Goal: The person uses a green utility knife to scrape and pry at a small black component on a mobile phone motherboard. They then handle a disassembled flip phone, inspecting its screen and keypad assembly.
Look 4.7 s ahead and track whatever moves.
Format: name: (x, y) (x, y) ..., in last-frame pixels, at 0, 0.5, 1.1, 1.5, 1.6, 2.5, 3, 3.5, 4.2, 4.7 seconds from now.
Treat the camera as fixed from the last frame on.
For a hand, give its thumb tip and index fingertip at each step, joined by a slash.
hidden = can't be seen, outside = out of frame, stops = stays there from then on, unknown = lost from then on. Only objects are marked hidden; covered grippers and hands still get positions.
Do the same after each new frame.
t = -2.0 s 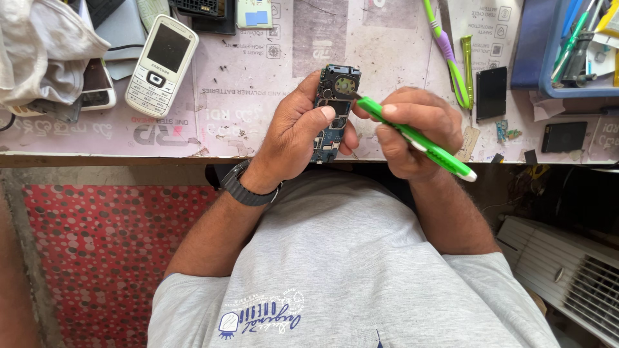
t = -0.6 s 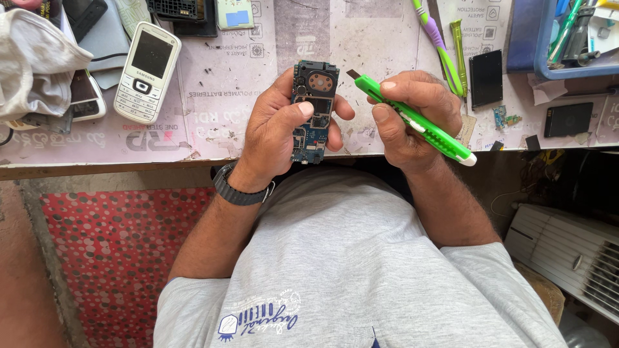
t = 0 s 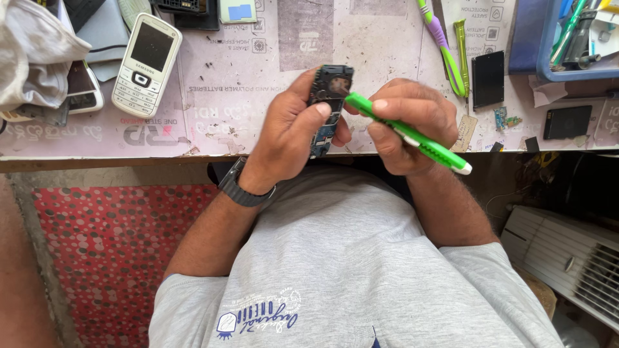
phone motherboard: (328, 109) (214, 146) (204, 149) (179, 159) (182, 160) (186, 170) (188, 167) (193, 161) stops
green utility knife: (404, 131) (261, 173) (251, 176) (216, 194) (229, 194) (255, 178) (257, 179) (243, 189) (269, 151) (270, 149)
left hand: (325, 108)/(344, 74) (206, 139)/(230, 113) (198, 143)/(222, 124) (167, 161)/(187, 136) (173, 152)/(196, 129) (175, 162)/(201, 139) (178, 159)/(207, 133) (185, 157)/(211, 126) (187, 147)/(214, 119) (187, 149)/(214, 121)
right hand: (378, 116)/(388, 101) (235, 156)/(232, 147) (223, 158)/(222, 147) (178, 181)/(166, 175) (183, 179)/(173, 172) (225, 174)/(224, 153) (228, 171)/(223, 152) (214, 170)/(210, 160) (243, 148)/(240, 131) (241, 148)/(242, 132)

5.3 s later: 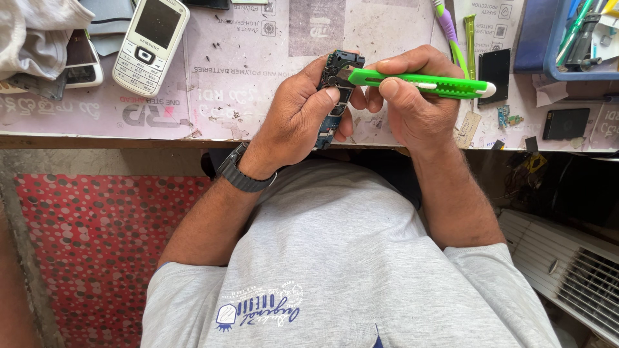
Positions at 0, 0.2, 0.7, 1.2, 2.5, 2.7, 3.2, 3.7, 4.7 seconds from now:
phone motherboard: (336, 100) (335, 99) (336, 98) (334, 95) (330, 82) stops
green utility knife: (418, 83) (418, 82) (412, 82) (418, 102) (398, 89) (400, 86) (397, 85) (398, 91) (400, 91)
left hand: (333, 90)/(357, 64) (332, 90)/(357, 62) (336, 85)/(360, 66) (331, 86)/(354, 67) (327, 70)/(343, 31) (329, 74)/(345, 34) (332, 71)/(349, 36) (329, 73)/(348, 44) (329, 74)/(348, 42)
right hand: (392, 84)/(389, 72) (393, 83)/(388, 70) (388, 87)/(382, 75) (386, 96)/(390, 77) (377, 86)/(378, 77) (380, 81)/(382, 72) (381, 82)/(381, 75) (372, 88)/(377, 71) (377, 89)/(381, 73)

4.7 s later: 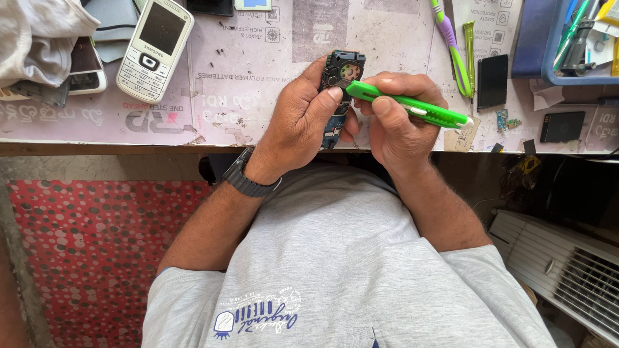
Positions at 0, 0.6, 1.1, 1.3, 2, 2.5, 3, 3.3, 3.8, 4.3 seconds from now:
green utility knife: (406, 104) (402, 108) (403, 104) (403, 98) (402, 112) (403, 90) (403, 125) (405, 125) (403, 124) (400, 144)
left hand: (336, 89)/(355, 58) (336, 89)/(355, 64) (334, 89)/(353, 61) (335, 87)/(354, 62) (333, 87)/(353, 69) (324, 80)/(344, 66) (330, 81)/(350, 69) (332, 81)/(352, 67) (332, 80)/(354, 68) (337, 82)/(352, 60)
right hand: (384, 104)/(388, 87) (373, 103)/(382, 90) (376, 102)/(383, 85) (381, 97)/(383, 79) (372, 104)/(385, 89) (416, 103)/(399, 72) (393, 129)/(397, 108) (394, 126)/(400, 107) (392, 123)/(396, 107) (385, 138)/(395, 125)

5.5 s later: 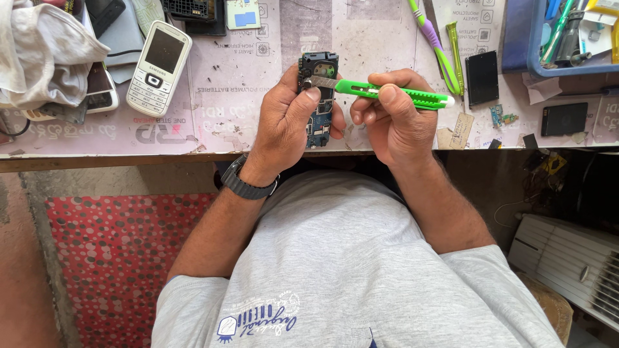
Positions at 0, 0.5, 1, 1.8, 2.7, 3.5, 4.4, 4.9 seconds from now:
phone motherboard: (317, 100) (317, 99) (320, 99) (321, 99) (322, 102) (327, 100) (330, 103) (332, 104)
green utility knife: (385, 93) (387, 97) (385, 110) (386, 121) (379, 130) (368, 141) (412, 122) (411, 121)
left hand: (314, 88)/(334, 78) (313, 92)/(334, 75) (315, 92)/(338, 77) (318, 91)/(340, 79) (303, 93)/(338, 73) (299, 81)/(340, 75) (303, 88)/(350, 70) (305, 91)/(352, 73)
right hand: (392, 91)/(380, 81) (389, 98)/(381, 86) (378, 120)/(379, 102) (373, 125)/(373, 113) (361, 125)/(366, 124) (348, 142)/(356, 136) (401, 125)/(408, 110) (404, 125)/(409, 109)

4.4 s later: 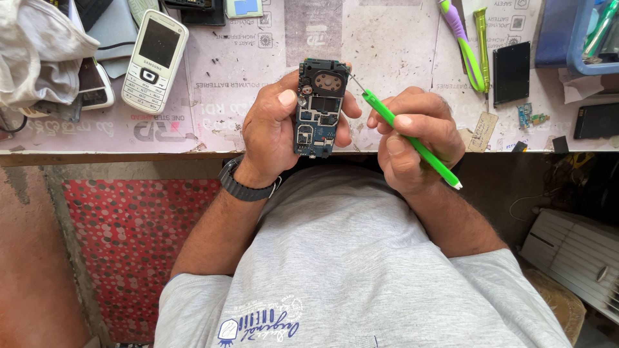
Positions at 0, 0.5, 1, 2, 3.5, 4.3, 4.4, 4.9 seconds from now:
phone motherboard: (318, 108) (320, 110) (323, 112) (326, 117) (331, 114) (337, 113) (338, 113) (324, 105)
green utility knife: (405, 132) (404, 131) (407, 133) (414, 112) (415, 110) (416, 86) (406, 78) (378, 69)
left hand: (287, 93)/(342, 72) (290, 97)/(344, 75) (291, 97)/(346, 77) (302, 123)/(350, 82) (317, 107)/(354, 88) (326, 104)/(358, 83) (327, 103)/(357, 83) (315, 117)/(337, 71)
right hand: (393, 134)/(400, 120) (397, 135)/(401, 119) (401, 136)/(406, 121) (405, 149)/(420, 104) (397, 147)/(419, 102) (369, 121)/(415, 72) (356, 118)/(403, 68) (331, 101)/(373, 54)

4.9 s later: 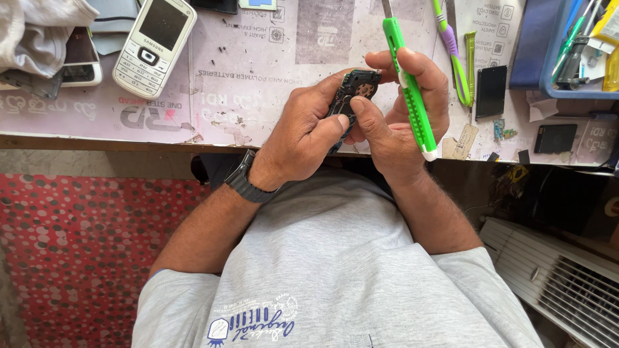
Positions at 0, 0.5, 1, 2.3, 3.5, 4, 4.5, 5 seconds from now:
phone motherboard: (348, 108) (347, 108) (337, 111) (328, 106) (332, 112) (333, 106) (339, 108) (337, 103)
green utility knife: (407, 77) (403, 73) (413, 85) (388, 147) (408, 134) stops
left hand: (340, 119)/(365, 76) (339, 118)/(370, 69) (334, 101)/(359, 84) (310, 87)/(350, 54) (310, 88)/(353, 54) (323, 85)/(342, 45) (335, 103)/(345, 47) (326, 89)/(333, 34)
right hand: (354, 105)/(405, 62) (356, 97)/(395, 55) (386, 97)/(411, 63) (373, 144)/(382, 126) (396, 133)/(407, 114) (396, 131)/(407, 112) stops

